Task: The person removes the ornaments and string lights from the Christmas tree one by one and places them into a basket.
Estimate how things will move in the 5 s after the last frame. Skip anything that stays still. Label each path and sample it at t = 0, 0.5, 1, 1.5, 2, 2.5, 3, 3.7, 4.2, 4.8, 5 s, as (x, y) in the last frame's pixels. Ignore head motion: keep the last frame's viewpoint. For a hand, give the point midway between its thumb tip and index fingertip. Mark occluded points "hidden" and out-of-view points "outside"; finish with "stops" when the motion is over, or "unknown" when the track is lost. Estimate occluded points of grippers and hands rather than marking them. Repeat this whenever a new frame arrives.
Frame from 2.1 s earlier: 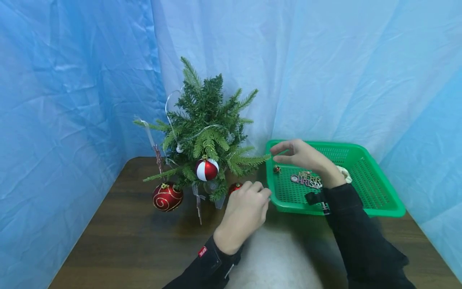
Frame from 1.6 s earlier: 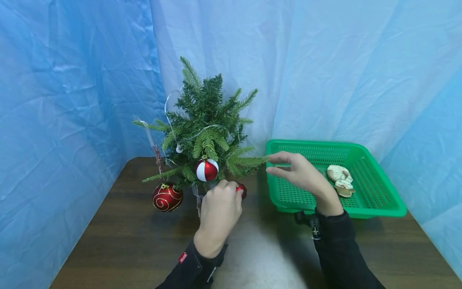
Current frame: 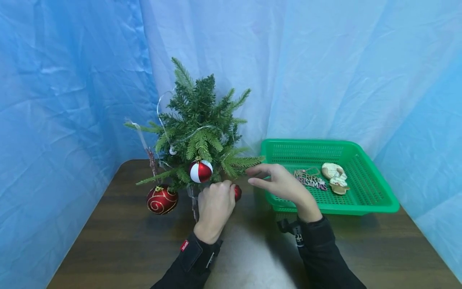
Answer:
small red bauble: (237, 193) (237, 193) (240, 197) (241, 201) (239, 201) (239, 201) (244, 197) (242, 197) (238, 194) (242, 190) (243, 189)
left hand: (231, 187) (231, 187) (232, 190) (233, 194) (233, 192) (232, 194) (234, 191) (241, 197) (238, 193) (241, 186) (241, 182)
right hand: (245, 176) (240, 176) (238, 176) (231, 179) (232, 179) (234, 182) (237, 180) (239, 175) (237, 183) (242, 177) (245, 174)

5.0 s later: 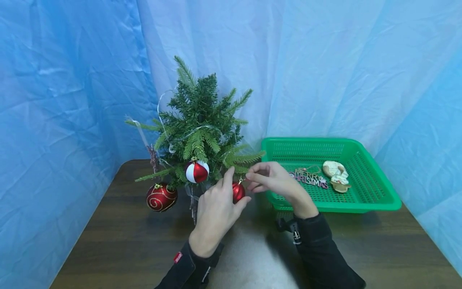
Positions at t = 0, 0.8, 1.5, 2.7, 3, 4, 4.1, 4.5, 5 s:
small red bauble: (238, 192) (239, 191) (240, 190) (249, 193) (250, 192) (287, 167) stops
left hand: (240, 183) (241, 181) (243, 184) (254, 192) (255, 191) (267, 196) (270, 199) (278, 208) (275, 206)
right hand: (244, 176) (248, 172) (251, 173) (260, 169) (261, 168) (288, 143) (288, 142) (284, 146) (283, 149)

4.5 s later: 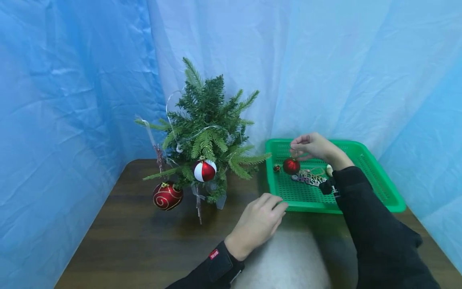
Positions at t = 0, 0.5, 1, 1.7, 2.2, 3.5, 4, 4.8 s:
small red bauble: (291, 166) (294, 168) (293, 167) (292, 167) (291, 170) (284, 175) stops
left hand: (283, 208) (280, 206) (281, 207) (281, 207) (280, 206) (217, 173) (198, 172) (203, 171)
right hand: (289, 147) (287, 150) (285, 151) (284, 162) (282, 162) (261, 155) (240, 158) (208, 155)

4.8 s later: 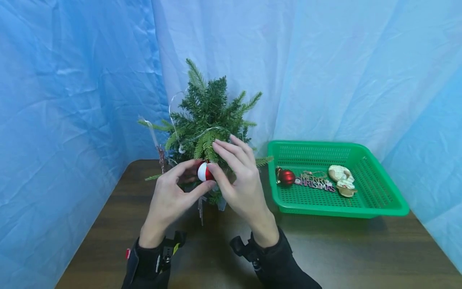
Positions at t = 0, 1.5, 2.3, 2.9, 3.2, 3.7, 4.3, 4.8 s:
red and white striped bauble: (206, 172) (204, 173) (205, 174) (206, 174) (207, 174) (209, 176) (210, 178) (212, 179)
left hand: (205, 172) (203, 174) (204, 175) (205, 176) (207, 176) (208, 177) (210, 180) (210, 181)
right hand: (211, 155) (211, 159) (213, 161) (214, 160) (214, 161) (219, 163) (220, 170) (221, 171)

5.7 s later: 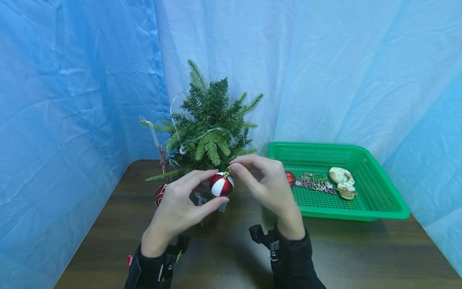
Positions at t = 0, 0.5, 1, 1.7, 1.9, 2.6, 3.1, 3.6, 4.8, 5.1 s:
red and white striped bauble: (222, 185) (227, 183) (232, 183) (278, 167) (297, 154) (302, 148) (302, 159) (303, 169) (296, 172) (295, 172)
left hand: (221, 187) (226, 185) (229, 185) (250, 191) (269, 198) (283, 206) stops
right hand: (230, 168) (235, 167) (239, 164) (277, 146) (294, 134) (298, 130) (295, 144) (297, 155) (297, 162) (296, 163)

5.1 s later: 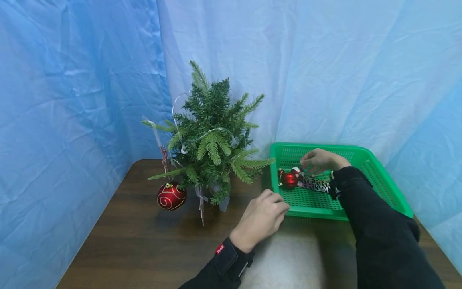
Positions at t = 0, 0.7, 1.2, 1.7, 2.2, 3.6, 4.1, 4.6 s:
left hand: (285, 208) (289, 210) (296, 215) (292, 222) (238, 205) (196, 187) (202, 191) (203, 190)
right hand: (298, 164) (294, 155) (293, 153) (289, 159) (275, 176) (200, 213) stops

